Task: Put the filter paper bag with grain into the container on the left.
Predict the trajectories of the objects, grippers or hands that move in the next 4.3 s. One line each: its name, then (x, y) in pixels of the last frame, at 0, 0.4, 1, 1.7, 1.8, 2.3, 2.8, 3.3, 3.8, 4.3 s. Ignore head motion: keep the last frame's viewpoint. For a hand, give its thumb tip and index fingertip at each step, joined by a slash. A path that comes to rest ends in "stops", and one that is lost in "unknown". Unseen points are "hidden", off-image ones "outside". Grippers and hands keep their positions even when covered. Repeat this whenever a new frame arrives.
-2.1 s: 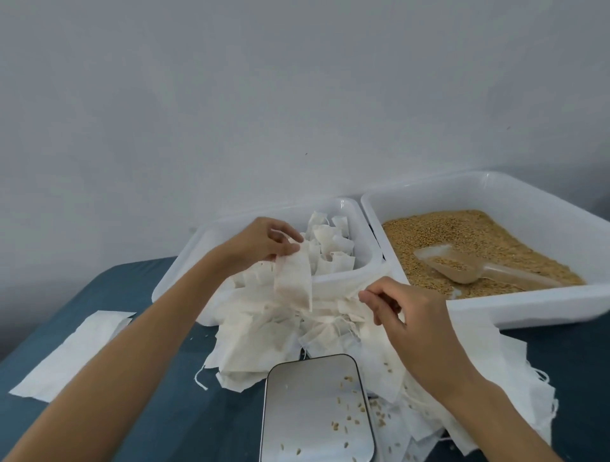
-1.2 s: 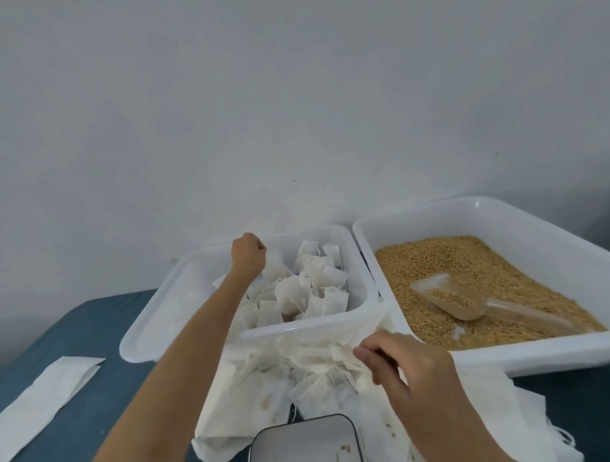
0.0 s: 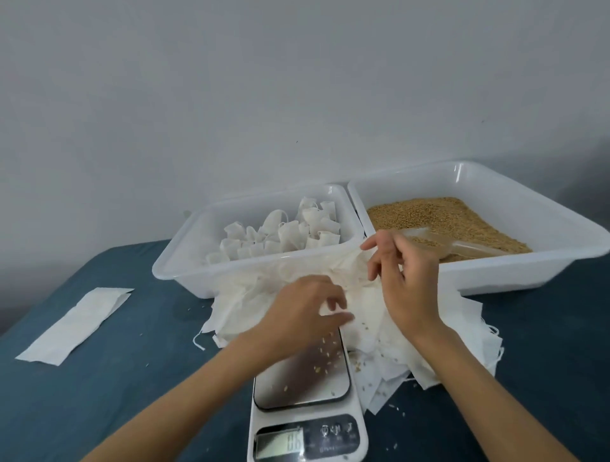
white drawstring filter paper bag: hidden hidden (312, 254) (320, 307) (317, 305) (307, 291) (312, 294) (315, 272) stops
left hand: (354, 312)/(343, 307) (354, 312)/(351, 314) (299, 261)/(313, 266) (316, 280)/(320, 278) (311, 282)/(315, 281) (325, 290)/(310, 292) (307, 280)/(307, 286) (309, 273)/(295, 256) (292, 271)/(296, 280) (292, 270)/(300, 281)
right hand: (384, 230)/(365, 249) (382, 233)/(365, 252) (322, 270)/(329, 257) (324, 274)/(322, 273) (327, 271)/(329, 268) (321, 281)/(321, 283) (332, 280)/(318, 280) (333, 265)/(323, 263) (336, 268)/(341, 272) (334, 262)/(340, 281)

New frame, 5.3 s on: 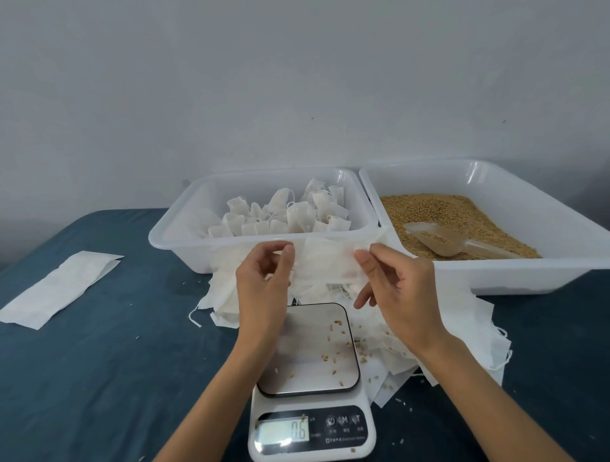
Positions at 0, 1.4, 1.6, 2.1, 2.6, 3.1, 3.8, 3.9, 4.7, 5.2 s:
white drawstring filter paper bag: (328, 261) (306, 299) (306, 299) (310, 298) (311, 299) (311, 302) (316, 307) (314, 310) stops
clear plastic scoop: (450, 241) (447, 240) (448, 239) (496, 236) (462, 246) (457, 239) (379, 257) (375, 259) (351, 256) (348, 256)
left hand: (289, 245)/(294, 246) (338, 290)/(332, 287) (337, 293)/(332, 288) (344, 297)/(333, 292) (343, 300)/(333, 289) (345, 300)/(335, 288) (347, 311)/(335, 297) (344, 315)/(333, 299) (340, 312)/(326, 275) (342, 313)/(324, 275)
right hand: (361, 248)/(367, 277) (472, 254)/(476, 245) (495, 242)/(485, 233) (547, 211)/(518, 208) (500, 253)/(488, 239) (502, 252)/(490, 232) (426, 254)/(408, 232) (424, 254)/(405, 232) (414, 237)/(386, 214) (414, 232)/(385, 211)

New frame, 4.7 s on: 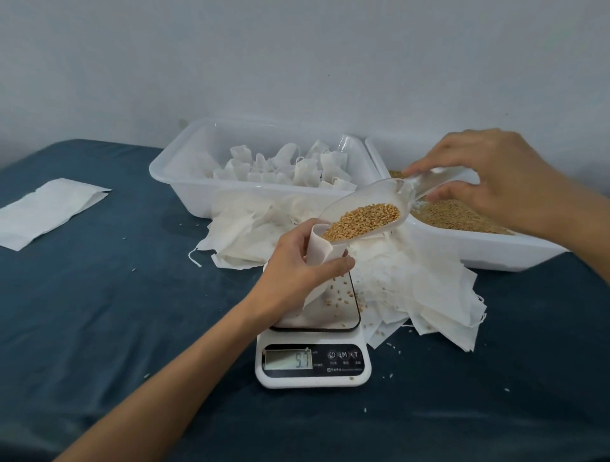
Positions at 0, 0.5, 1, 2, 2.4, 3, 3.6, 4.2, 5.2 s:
right hand: (430, 199)/(409, 174) (432, 194)/(409, 170) (432, 192)/(408, 170) (436, 184)/(411, 163) (436, 185)/(410, 163) (435, 186)/(410, 163) (436, 184)/(411, 162) (436, 184)/(411, 162) (437, 173)/(413, 151)

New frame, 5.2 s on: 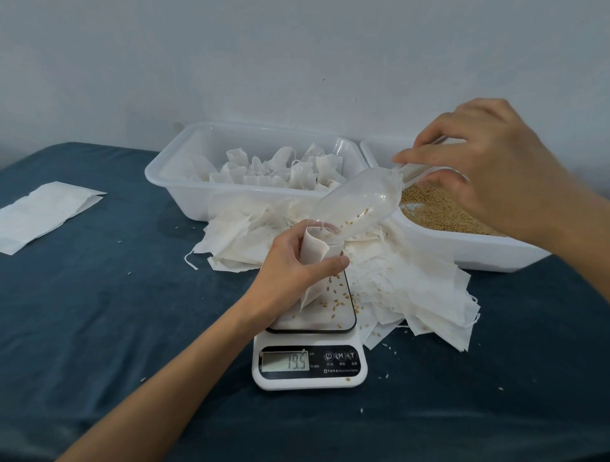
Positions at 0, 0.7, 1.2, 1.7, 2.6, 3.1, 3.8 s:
white drawstring filter paper bag: (317, 264) (315, 268) (315, 264) (317, 263) (275, 156) (207, 169) hidden
clear plastic scoop: (370, 196) (360, 198) (415, 172) (430, 218) (436, 215) stops
left hand: (350, 261)/(342, 233) (347, 254)/(330, 220) (347, 254)/(332, 219) (344, 255)/(334, 221) (277, 127)/(292, 134) (207, 158)/(209, 166) (207, 162)/(207, 165)
right hand: (430, 175)/(407, 154) (435, 148)/(399, 150) (453, 188)/(452, 165) (462, 231)/(462, 221) (368, 236)/(365, 250) stops

